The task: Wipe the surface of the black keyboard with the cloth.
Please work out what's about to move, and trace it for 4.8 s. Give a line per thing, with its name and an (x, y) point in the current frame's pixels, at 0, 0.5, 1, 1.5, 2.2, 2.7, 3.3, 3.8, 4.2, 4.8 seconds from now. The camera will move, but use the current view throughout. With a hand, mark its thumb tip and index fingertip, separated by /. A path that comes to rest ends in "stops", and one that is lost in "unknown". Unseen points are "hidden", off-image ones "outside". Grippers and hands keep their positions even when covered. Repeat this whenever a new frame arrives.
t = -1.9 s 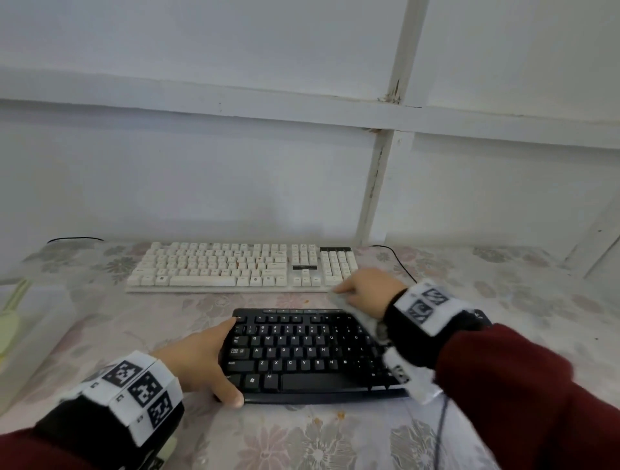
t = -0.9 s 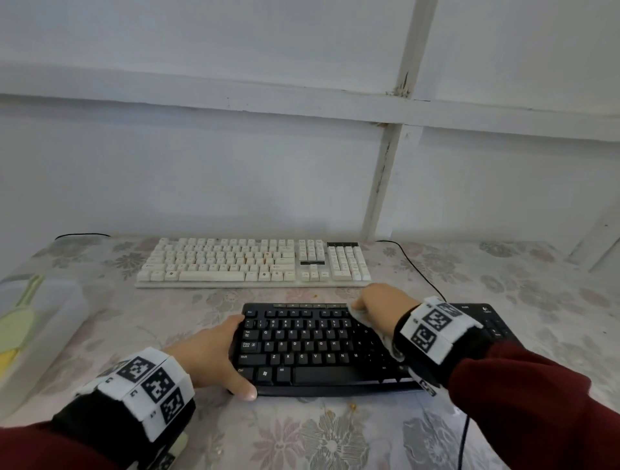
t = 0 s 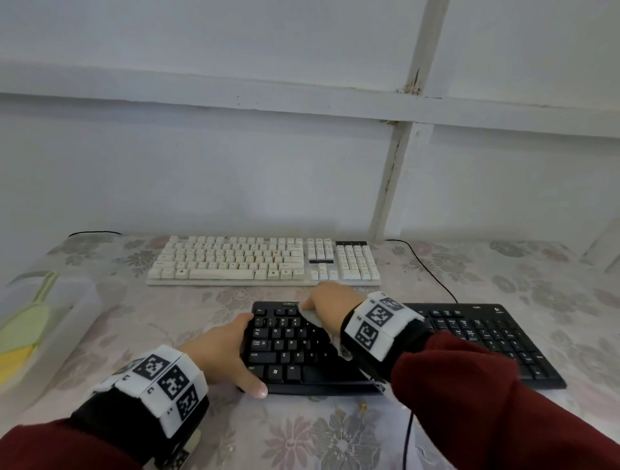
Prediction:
light grey cloth: (320, 324) (331, 318) (321, 324) (409, 326) (415, 332) (446, 337) (416, 323) (481, 332) (492, 339) (505, 334)
right hand: (311, 306)/(322, 319) (309, 298)/(307, 296) (312, 306)/(313, 314) (389, 304)/(386, 306) (404, 311)/(389, 309) (426, 307)/(445, 323) (400, 305)/(387, 301) (457, 306)/(463, 320) (472, 318)/(457, 307) (487, 316)/(470, 307)

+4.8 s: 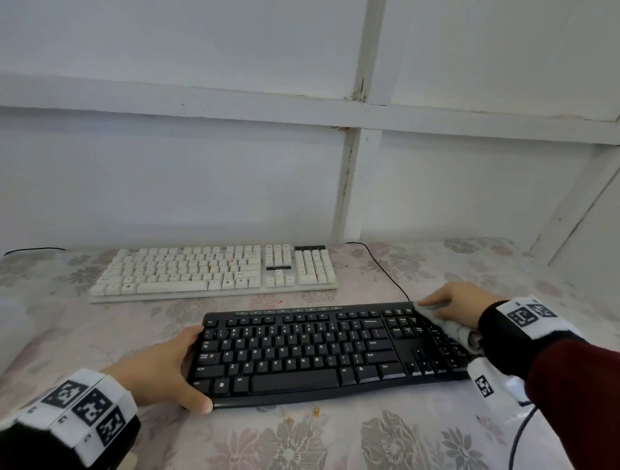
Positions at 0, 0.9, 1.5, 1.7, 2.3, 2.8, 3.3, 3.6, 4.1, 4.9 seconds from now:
light grey cloth: (451, 329) (262, 346) (278, 343) (308, 340) (221, 351) (280, 341) (246, 355) (236, 348) (333, 342) (386, 346)
right hand: (435, 312)/(420, 305) (240, 321)/(237, 321) (278, 322)/(283, 330) (317, 327)/(315, 331) (208, 331)/(215, 338) (282, 326)/(286, 331) (222, 327)/(226, 337) (236, 331)/(239, 340) (320, 320)/(333, 333) (369, 321)/(374, 335)

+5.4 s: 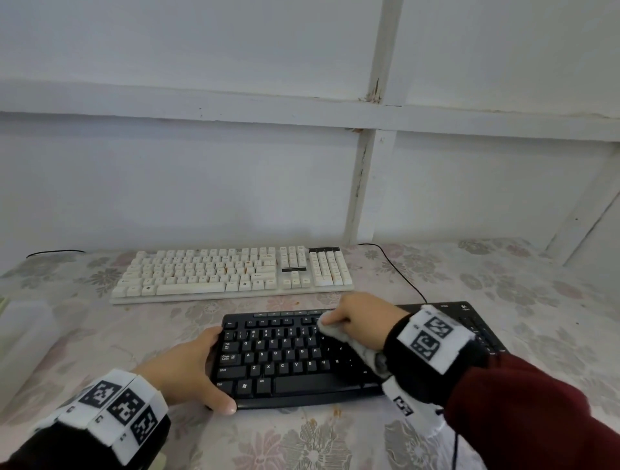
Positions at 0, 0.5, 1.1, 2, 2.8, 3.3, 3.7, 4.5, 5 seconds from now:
light grey cloth: (356, 347) (410, 346) (356, 344) (464, 340) (495, 343) (495, 345) (490, 342) (287, 368) (287, 359)
right hand: (335, 325)/(338, 329) (389, 321)/(394, 322) (352, 331)/(360, 333) (442, 317)/(447, 335) (464, 310)/(472, 317) (465, 318)/(467, 322) (458, 313)/(454, 309) (253, 336)/(255, 356) (282, 338)/(284, 347)

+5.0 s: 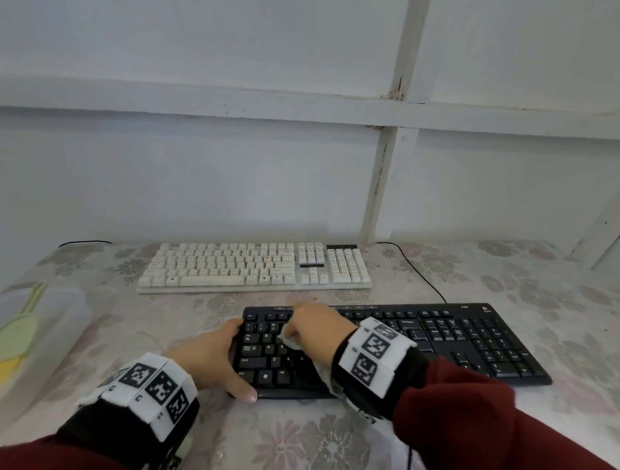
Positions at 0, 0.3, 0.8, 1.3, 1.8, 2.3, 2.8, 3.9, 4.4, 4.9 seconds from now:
light grey cloth: (306, 353) (363, 356) (277, 362) (338, 358) (305, 356) (361, 351) (417, 362) (424, 348) (443, 360) (472, 358)
right hand: (301, 332)/(304, 341) (336, 330)/(332, 331) (264, 332)/(275, 341) (306, 330)/(304, 333) (292, 332)/(295, 339) (342, 328)/(326, 314) (399, 334)/(386, 333) (396, 322)/(390, 318) (423, 336)/(410, 332) (444, 337)/(433, 329)

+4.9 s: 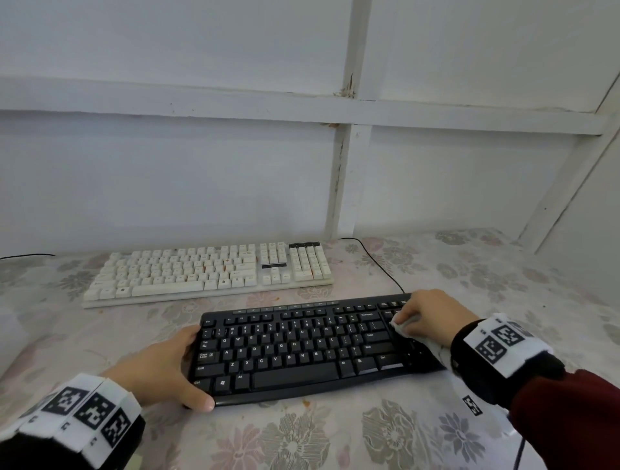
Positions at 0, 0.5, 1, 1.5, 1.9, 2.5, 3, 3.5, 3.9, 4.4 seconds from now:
light grey cloth: (426, 343) (475, 331) (415, 348) (483, 333) (422, 344) (408, 337) (224, 379) (317, 365) (236, 370) (303, 368)
right hand: (401, 326)/(391, 318) (463, 325)/(454, 317) (389, 325)/(376, 319) (470, 324)/(462, 318) (401, 325)/(392, 319) (383, 317)/(371, 310) (207, 361)/(206, 363) (295, 341)/(288, 343) (206, 354)/(208, 357) (285, 346)/(273, 353)

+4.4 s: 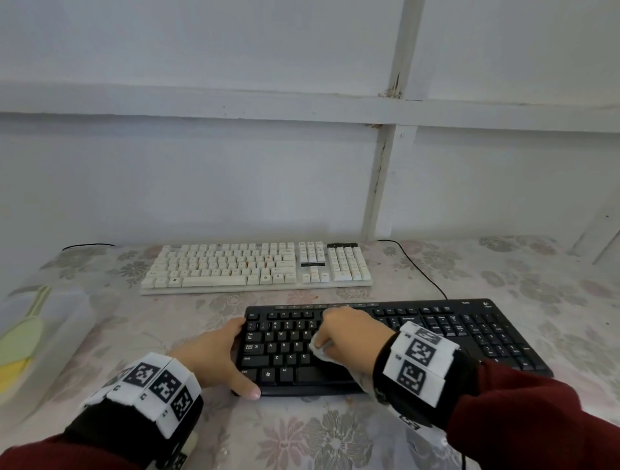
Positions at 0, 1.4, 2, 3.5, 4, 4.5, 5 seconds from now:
light grey cloth: (345, 367) (397, 370) (415, 356) (481, 367) (481, 369) (515, 365) (544, 359)
right hand: (326, 344)/(315, 350) (374, 342)/(364, 346) (377, 328)/(368, 321) (453, 340)/(442, 336) (446, 338)/(429, 334) (477, 337)/(463, 330) (529, 343)/(509, 333)

